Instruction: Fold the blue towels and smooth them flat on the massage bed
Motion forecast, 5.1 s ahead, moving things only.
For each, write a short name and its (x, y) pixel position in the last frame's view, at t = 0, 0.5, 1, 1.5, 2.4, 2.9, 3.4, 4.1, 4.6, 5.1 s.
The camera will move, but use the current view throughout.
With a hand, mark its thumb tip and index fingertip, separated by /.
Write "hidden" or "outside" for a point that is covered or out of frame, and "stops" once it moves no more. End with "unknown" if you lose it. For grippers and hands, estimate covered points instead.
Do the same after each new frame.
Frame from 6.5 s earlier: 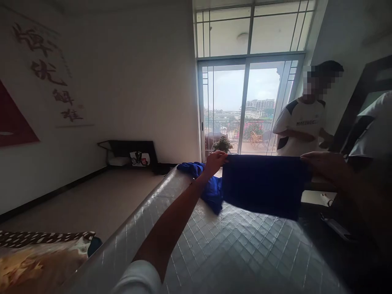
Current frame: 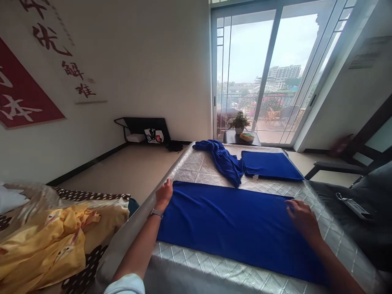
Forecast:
left hand: (172, 183)/(170, 179) (171, 225)/(165, 212) (182, 218)/(178, 206) (231, 198)/(232, 190) (189, 188)/(188, 181) (190, 188)/(188, 181) (190, 188)/(188, 181) (227, 193)/(226, 185) (205, 190)/(204, 183) (189, 187)/(187, 180)
right hand: (288, 207)/(286, 203) (299, 262)/(293, 244) (301, 258)/(296, 244) (230, 199)/(232, 191) (294, 212)/(296, 202) (235, 198)/(237, 190) (273, 205)/(274, 195) (284, 205)/(288, 197) (285, 205)/(288, 196) (252, 197)/(253, 190)

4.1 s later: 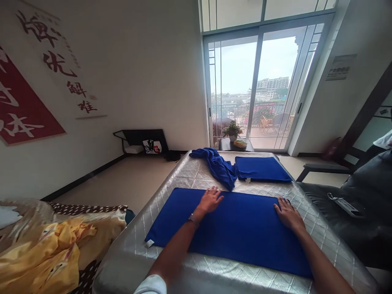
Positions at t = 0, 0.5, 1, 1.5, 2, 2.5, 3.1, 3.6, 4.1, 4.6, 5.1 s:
left hand: (221, 198)/(220, 190) (200, 196)/(199, 189) (185, 194)/(184, 187) (184, 194)/(183, 187) (184, 193)/(183, 187) (225, 200)/(223, 193) (184, 194)/(181, 187) (183, 194)/(181, 188) (199, 191)/(193, 185) (208, 196)/(205, 189) (186, 193)/(183, 187)
right hand: (275, 206)/(278, 198) (276, 206)/(279, 198) (245, 200)/(245, 194) (237, 203)/(238, 195) (275, 207)/(279, 199) (276, 206)/(279, 199) (251, 200)/(251, 192) (243, 203)/(245, 195) (275, 207)/(278, 199) (276, 207)/(279, 199) (247, 201)/(247, 193)

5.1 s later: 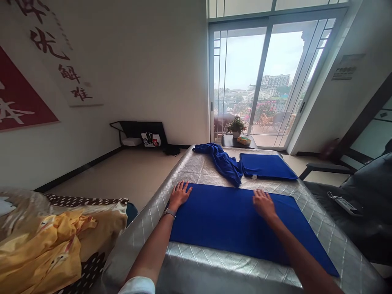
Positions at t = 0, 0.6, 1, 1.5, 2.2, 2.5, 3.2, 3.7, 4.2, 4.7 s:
left hand: (192, 188)/(188, 182) (190, 188)/(187, 182) (190, 187)/(187, 182) (189, 187)/(187, 182) (198, 186)/(195, 179) (235, 194)/(232, 187) (190, 189)/(187, 183) (220, 201)/(218, 192) (192, 211)/(189, 199) (209, 217)/(206, 203)
right hand: (254, 197)/(254, 190) (266, 201)/(268, 193) (281, 201)/(283, 194) (282, 201)/(284, 195) (270, 199)/(271, 192) (234, 197)/(232, 189) (286, 204)/(288, 196) (245, 206)/(246, 196) (281, 223)/(284, 212) (256, 224)/(256, 211)

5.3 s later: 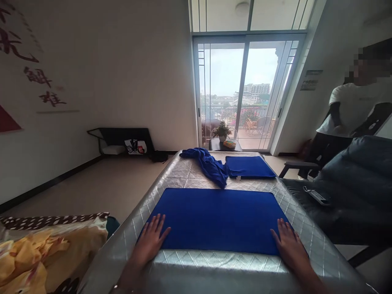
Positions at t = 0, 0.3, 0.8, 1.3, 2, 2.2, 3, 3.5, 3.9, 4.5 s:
left hand: (167, 232)/(166, 219) (148, 237)/(152, 227) (220, 227)/(220, 213) (160, 230)/(160, 218) (221, 221)/(219, 208) (193, 221)/(190, 208) (203, 210)/(201, 198) (190, 210)/(186, 201) (168, 207)/(162, 200) (219, 198)/(218, 191)
right hand: (273, 234)/(277, 222) (288, 236)/(293, 226) (218, 222)/(220, 210) (278, 230)/(280, 220) (220, 216)/(222, 206) (241, 220)/(242, 209) (230, 214)/(230, 203) (251, 214)/(252, 205) (270, 214)/(272, 206) (216, 201)/(217, 193)

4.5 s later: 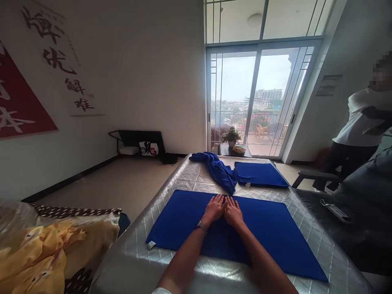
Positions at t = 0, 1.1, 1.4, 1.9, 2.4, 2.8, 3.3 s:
left hand: (228, 203)/(227, 196) (185, 195)/(181, 189) stops
right hand: (225, 206)/(225, 197) (276, 208)/(280, 203) (240, 203)/(243, 197) (248, 207)/(251, 199) (276, 207)/(280, 202) (229, 203)/(231, 195) (257, 207)/(258, 199)

